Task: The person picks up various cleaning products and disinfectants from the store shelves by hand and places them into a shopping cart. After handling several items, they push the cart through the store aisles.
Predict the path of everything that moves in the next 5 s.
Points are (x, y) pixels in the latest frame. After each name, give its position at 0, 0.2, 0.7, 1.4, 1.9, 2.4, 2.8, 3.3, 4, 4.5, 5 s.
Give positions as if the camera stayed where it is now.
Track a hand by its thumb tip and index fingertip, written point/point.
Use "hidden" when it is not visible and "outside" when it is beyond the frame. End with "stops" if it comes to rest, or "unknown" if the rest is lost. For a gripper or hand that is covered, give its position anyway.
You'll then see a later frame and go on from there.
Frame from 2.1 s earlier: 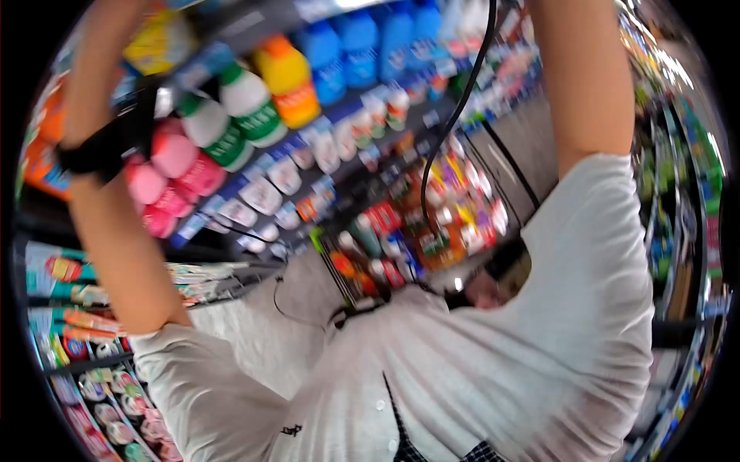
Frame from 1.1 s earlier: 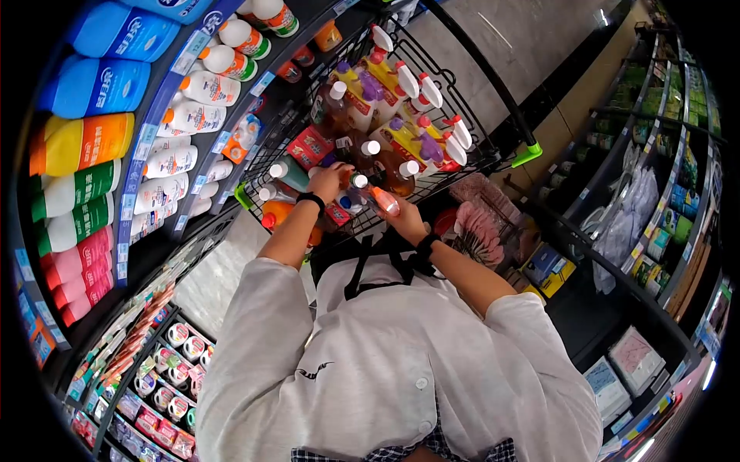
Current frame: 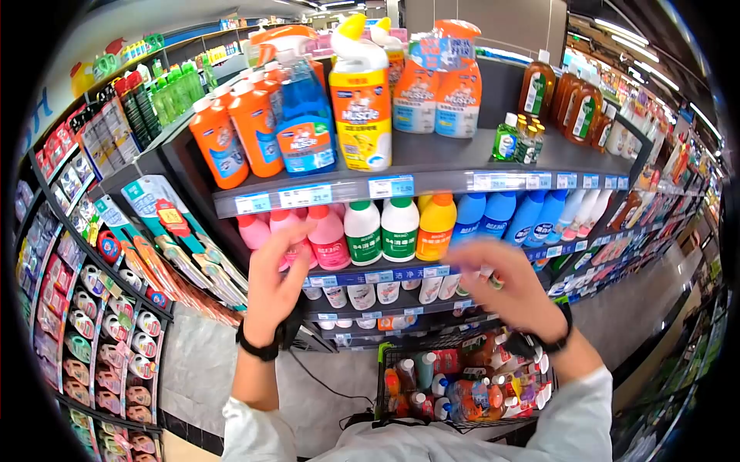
yellow angled-neck toilet cleaner bottle: (361, 110) (361, 110) (367, 112) (477, 294) (471, 365) (466, 370) stops
yellow angled-neck toilet cleaner bottle: hidden hidden hidden hidden hidden hidden hidden (365, 107) (350, 105) (387, 117) (477, 311)
left hand: (310, 252)/(316, 226) (327, 182)/(322, 142) (353, 165)/(329, 124) (476, 322)/(465, 275) (469, 370)/(465, 348) (461, 374)/(456, 357) (460, 372)/(458, 355) (369, 289)/(372, 267) (372, 177)/(354, 133) (406, 174)/(342, 112) (464, 334)/(462, 292)
right hand: (463, 277)/(453, 252) (368, 128)/(386, 91) (353, 88)/(374, 71) (488, 309)/(497, 280) (476, 361)/(484, 355) (474, 370)/(479, 357) (477, 368)/(485, 351) (465, 255)/(459, 244) (346, 100)/(365, 83) (370, 134)/(403, 88) (484, 312)/(489, 299)

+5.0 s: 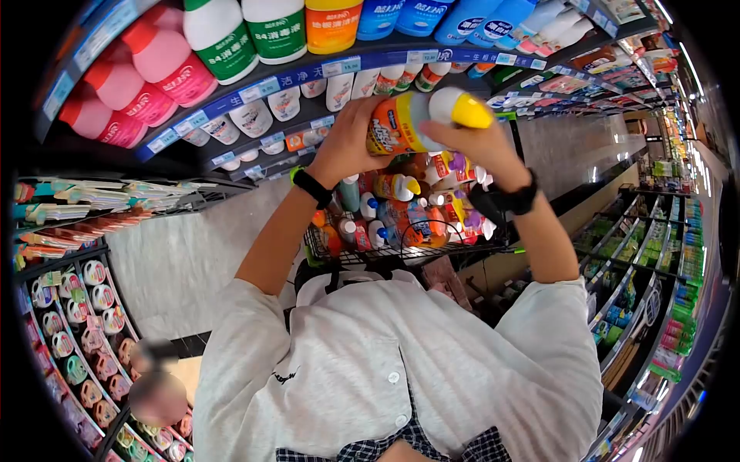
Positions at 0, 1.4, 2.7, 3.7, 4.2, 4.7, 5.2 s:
yellow angled-neck toilet cleaner bottle: (414, 122) (401, 155) stops
blue glass cleaner spray bottle with orange trigger: hidden hidden hidden hidden (302, 140) (402, 237) (419, 235)
left hand: (393, 153)/(385, 93) (382, 167)/(379, 168) (87, 187)/(78, 155) unknown
right hand: (425, 125)/(429, 104) (425, 155)/(432, 145) (506, 365)/(489, 362) unknown

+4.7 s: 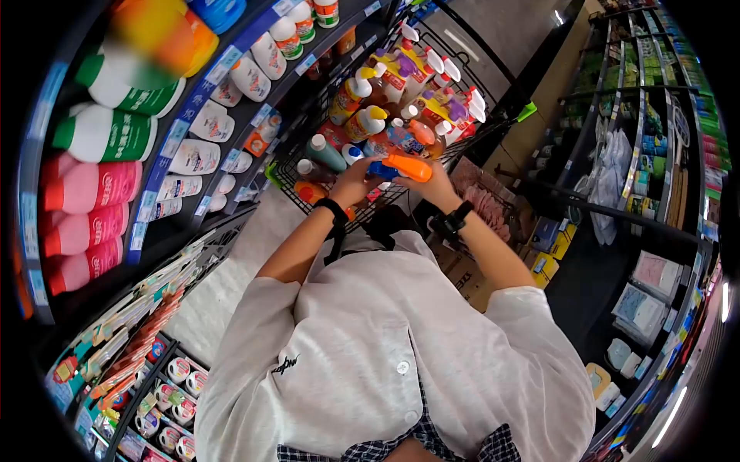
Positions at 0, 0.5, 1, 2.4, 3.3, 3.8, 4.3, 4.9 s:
blue glass cleaner spray bottle with orange trigger: (390, 169) (413, 156) (411, 168) (397, 173) stops
blue glass cleaner spray bottle with orange trigger: hidden hidden hidden hidden hidden (126, 136) (395, 143) (372, 134)
left hand: (380, 178)/(378, 153) (395, 164)/(393, 148) (393, 179)/(388, 161) unknown
right hand: (397, 178)/(400, 157) (422, 158)/(426, 150) (419, 168)/(423, 164) unknown

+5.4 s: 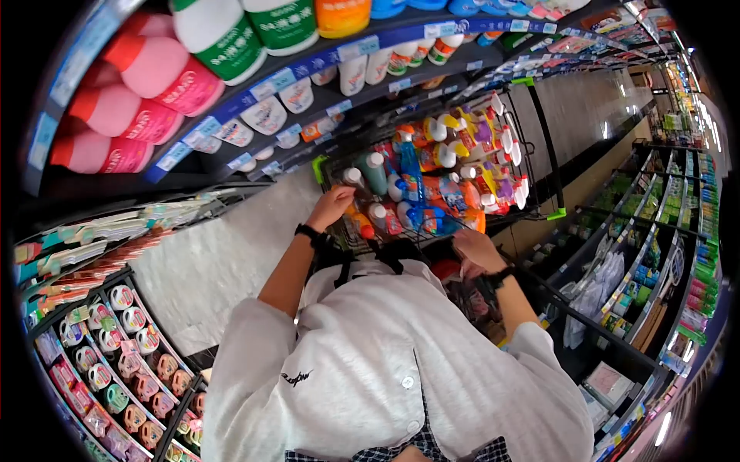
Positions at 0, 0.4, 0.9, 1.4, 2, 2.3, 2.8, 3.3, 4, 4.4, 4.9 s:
blue glass cleaner spray bottle with orange trigger: (409, 167) (409, 167) (409, 167) (409, 167) (402, 165) (426, 178) (432, 189) (429, 194) (419, 193) stops
orange cleaner bottle with white cap: hidden hidden hidden (218, 82) (382, 150) (393, 140) (414, 160) stops
left hand: (351, 193)/(352, 188) (151, 203)/(148, 181) unknown
right hand: (457, 239)/(456, 235) outside unknown

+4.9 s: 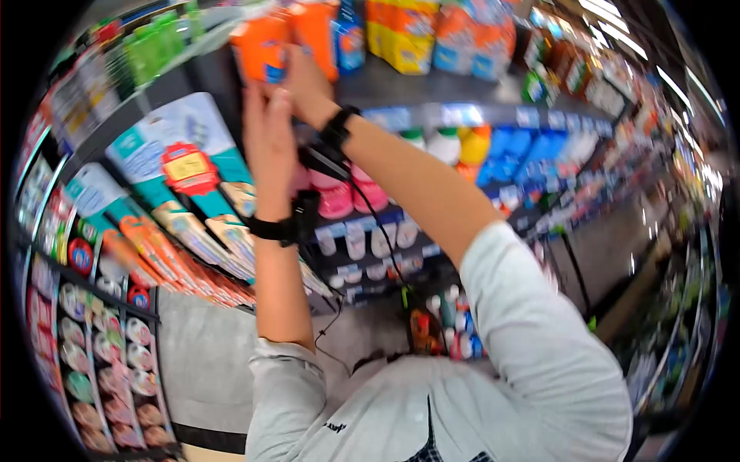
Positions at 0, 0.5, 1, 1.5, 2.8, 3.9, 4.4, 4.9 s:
black wire shopping cart with green corners: (445, 323) (445, 323) (445, 323) (445, 323) (445, 323) (537, 332) (423, 443) (345, 434)
orange cleaner bottle with white cap: (261, 49) (435, 168) (483, 264) (465, 272) (382, 295) stops
left hand: (281, 91)/(260, 76) (454, 201)/(443, 164) (483, 273)/(481, 255) (462, 285)/(454, 272) (414, 371)/(410, 361) (415, 394)/(400, 388) (396, 419)/(367, 416) (334, 410)/(329, 409)
right hand: (259, 83)/(287, 44) (462, 211)/(465, 163) (483, 270)/(485, 254) (465, 274)/(471, 263) (579, 338)/(583, 333) (568, 329)/(571, 322) (537, 340)/(548, 339) (484, 373)/(499, 371)

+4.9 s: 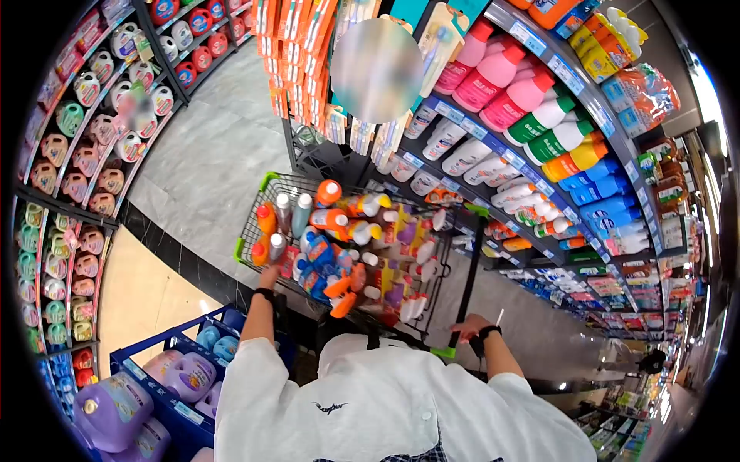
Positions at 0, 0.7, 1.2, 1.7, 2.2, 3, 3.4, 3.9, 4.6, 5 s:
black wire shopping cart with green corners: (353, 254) (294, 213) (284, 212) hidden hidden hidden hidden hidden hidden hidden
left hand: (284, 270)/(279, 266) (386, 284)/(366, 259) (329, 260)/(308, 247) (406, 279)/(401, 274) (517, 281)/(513, 282) (565, 302)/(564, 305) (586, 312)/(584, 313) (604, 312)/(603, 311) (611, 341)/(610, 341) (610, 343)/(609, 342)
right hand: (451, 325)/(462, 335) (427, 313)/(427, 323) (505, 323)/(498, 325) (519, 337)/(514, 338) (522, 372)/(518, 369) (583, 352)/(580, 351) (593, 339)/(591, 340) (605, 355)/(603, 355) (589, 391)/(587, 390) (612, 382)/(611, 381)

